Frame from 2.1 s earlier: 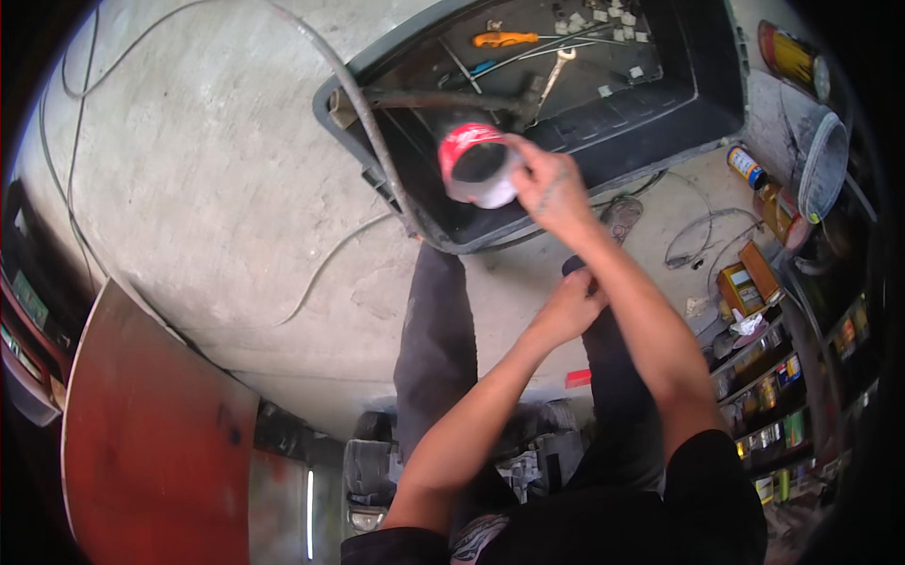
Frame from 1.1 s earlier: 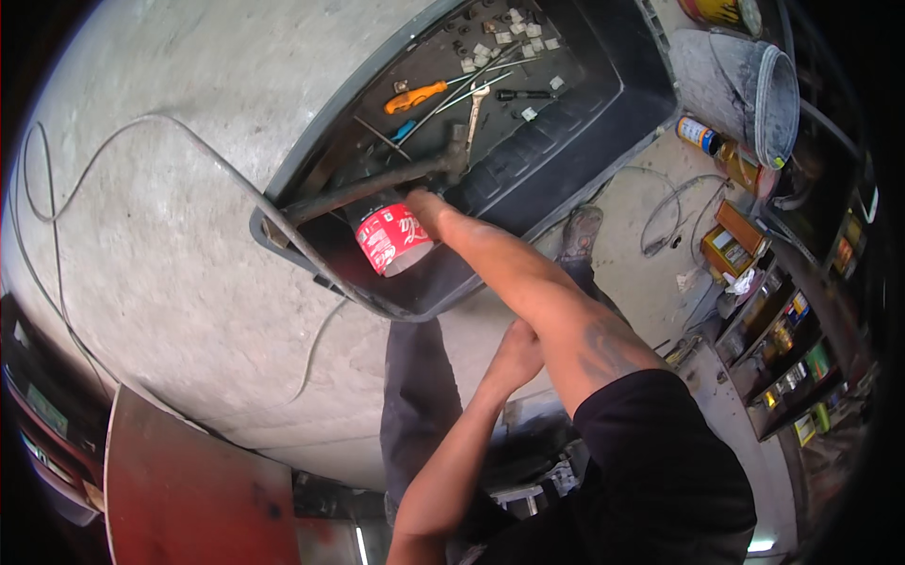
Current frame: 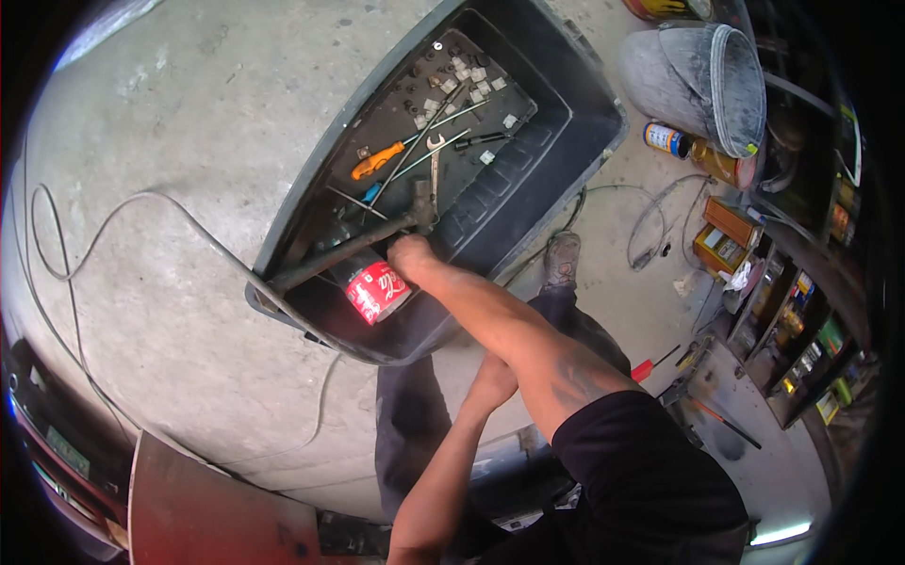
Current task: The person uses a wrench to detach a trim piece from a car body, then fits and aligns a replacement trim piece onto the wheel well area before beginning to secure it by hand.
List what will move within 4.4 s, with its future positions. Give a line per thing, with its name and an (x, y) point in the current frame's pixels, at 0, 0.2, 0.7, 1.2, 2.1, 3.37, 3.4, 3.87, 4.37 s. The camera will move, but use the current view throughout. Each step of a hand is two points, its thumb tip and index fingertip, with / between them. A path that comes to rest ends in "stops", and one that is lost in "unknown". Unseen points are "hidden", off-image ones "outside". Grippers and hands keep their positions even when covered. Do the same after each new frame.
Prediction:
short black socket extension tool: (478, 140) (478, 140) (478, 140) (526, 212) (596, 345) (581, 440) (581, 439) (540, 455) (502, 446)
left hand: (535, 354)/(532, 334) (534, 351)/(533, 333) (533, 334)/(531, 320) (536, 336)/(533, 318) (517, 389)/(511, 379) (506, 523)/(498, 504) (510, 523)/(502, 505) (494, 526)/(488, 507) (462, 513)/(455, 491)
right hand: (393, 264)/(398, 259) (395, 262)/(400, 259) (456, 205)/(455, 200) (474, 135)/(474, 129) (620, 346)/(608, 346) (614, 470)/(609, 457) (615, 469)/(611, 456) (575, 493)/(570, 481) (551, 496)/(545, 490)

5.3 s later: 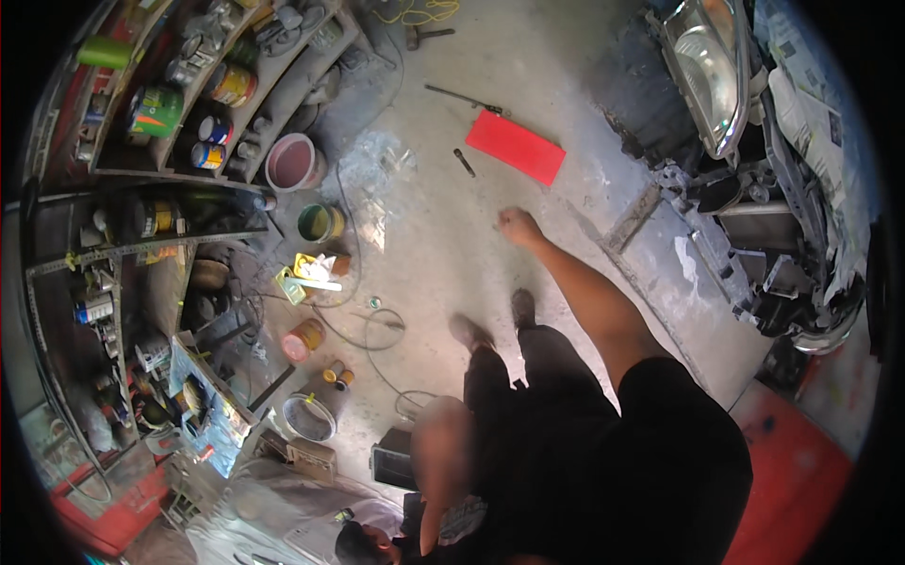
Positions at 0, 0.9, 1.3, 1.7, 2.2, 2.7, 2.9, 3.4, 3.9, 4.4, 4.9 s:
left hand: (454, 407)/(457, 399) (432, 212)/(434, 210) (509, 244)/(510, 239) (466, 222)/(472, 222) (529, 150)/(532, 148) (573, 212)/(571, 206) (596, 196)/(590, 191) (534, 238)/(526, 238) (475, 200)/(471, 200) (457, 180)/(455, 181) (437, 101)/(435, 104)
right hand: (499, 218)/(503, 220) (569, 356)/(568, 351) (634, 318)/(632, 309) (621, 305)/(617, 296) (743, 257)/(743, 248) (753, 157)/(752, 139) (699, 143)/(686, 108) (631, 175)/(590, 155) (473, 130)/(445, 115) (423, 95)/(406, 91) (406, 22)/(390, 24)

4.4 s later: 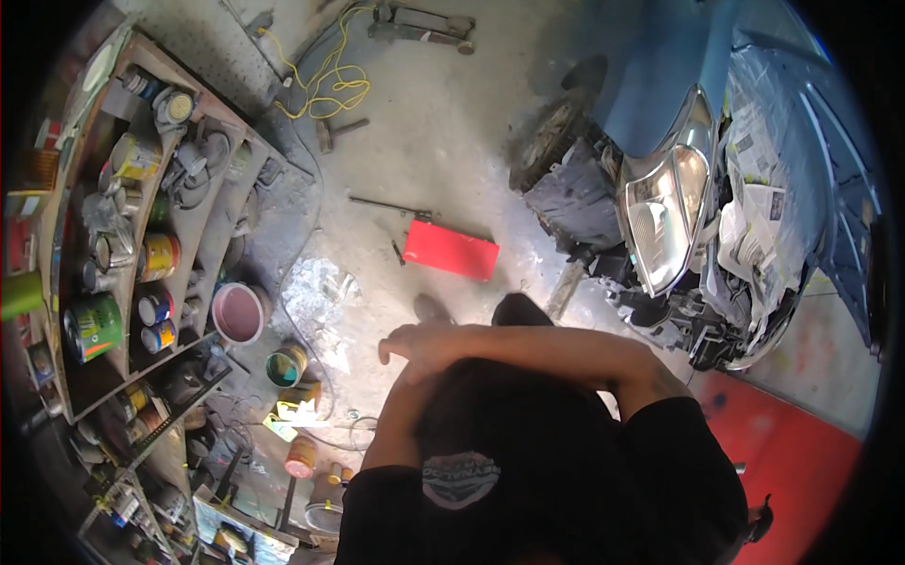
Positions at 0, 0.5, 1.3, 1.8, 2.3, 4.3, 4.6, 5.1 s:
metal lug nut: hidden hidden hidden hidden hidden (411, 214) (404, 227) (394, 246)
left hand: (424, 359)/(420, 353) (389, 288)/(385, 284) (422, 83)/(422, 86) (396, 33)/(395, 38) (415, 20)/(414, 20) (570, 121)/(594, 119) stops
right hand: (413, 385)/(387, 363) (372, 299)/(345, 279) (457, 57)/(456, 55) (411, 75)/(411, 79) (397, 70)/(396, 73) (412, 219)/(418, 222) (435, 222)/(434, 226) (398, 242)/(395, 252)

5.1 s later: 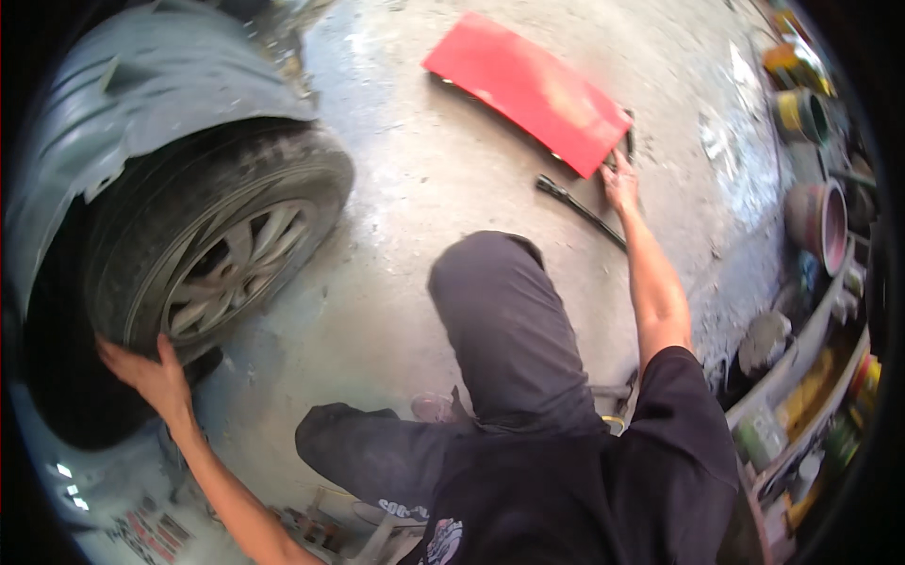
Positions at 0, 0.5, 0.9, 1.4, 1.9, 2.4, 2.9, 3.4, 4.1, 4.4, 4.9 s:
metal lug nut: hidden hidden hidden (287, 338) (274, 331) (251, 285) (234, 269) stops
metal lug nut: (611, 161) (536, 211) (447, 274) (324, 361) (300, 342) (296, 325) (285, 330) stops
left hand: (160, 330)/(100, 333) (173, 317)/(116, 319) (320, 356)/(332, 327) (310, 345)/(317, 334) (281, 321)/(288, 311) (277, 311)/(277, 300) (267, 320)/(267, 309) stops
right hand: (604, 163)/(612, 150) (564, 140)/(556, 128) (331, 388)/(313, 387) (307, 328)/(304, 307) (289, 319)/(291, 303) (256, 274)/(266, 261) (241, 258)/(251, 245) (239, 260)/(243, 252) (239, 258)/(245, 255) (242, 250)/(245, 258) (242, 251)/(242, 263)

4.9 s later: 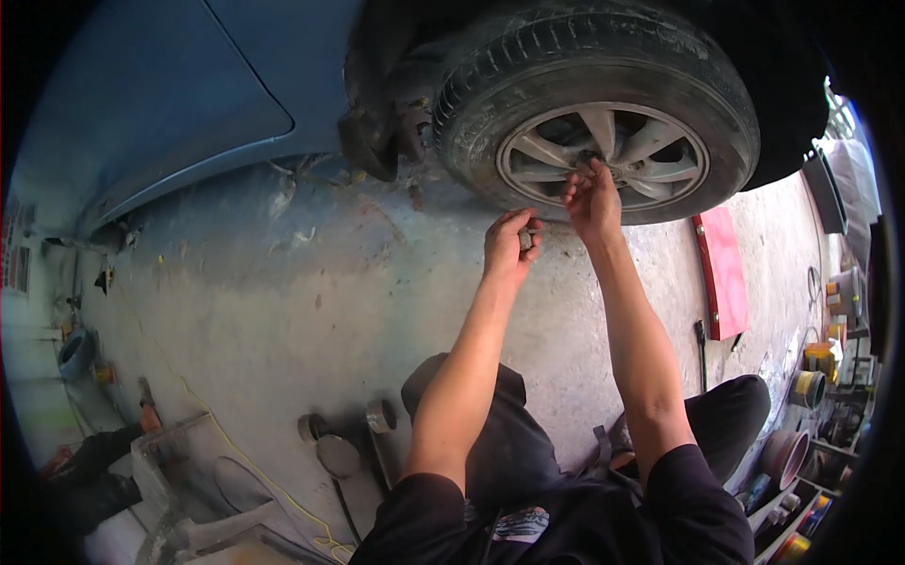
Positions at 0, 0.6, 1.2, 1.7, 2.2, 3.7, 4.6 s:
metal lug nut: (525, 239) (526, 240) (530, 240) (523, 241) (520, 237) (533, 223) (635, 168)
left hand: (525, 213)/(531, 212) (529, 213)/(535, 212) (533, 211)/(539, 212) (527, 212)/(531, 211) (521, 212)/(529, 213) (525, 196)/(528, 208) (568, 217)/(569, 228)
right hand: (595, 161)/(576, 165) (583, 163)/(588, 170) (586, 164)/(590, 172) (596, 160)/(570, 164) (588, 167)/(568, 174) (563, 190)/(561, 194) (627, 170)/(633, 178)

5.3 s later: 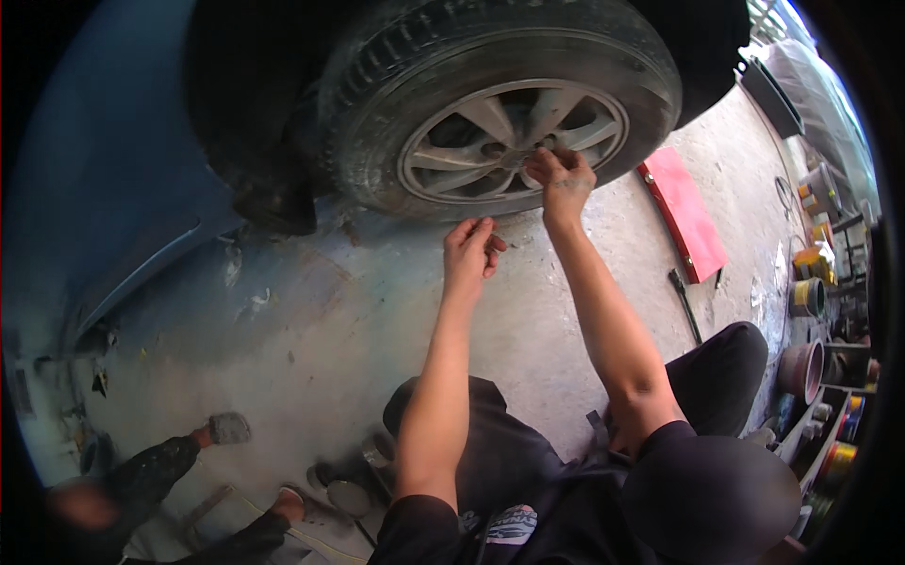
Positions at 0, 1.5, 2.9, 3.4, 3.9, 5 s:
left hand: (490, 219)/(496, 227) (488, 219)/(495, 227) (491, 219)/(498, 227) (490, 218)/(498, 226) (491, 218)/(497, 224) (469, 209)/(479, 209)
right hand: (544, 149)/(547, 149) (543, 144)/(545, 148) (553, 141)/(533, 154) (546, 139)/(538, 154) (554, 137)/(536, 154) (563, 132)/(546, 146)

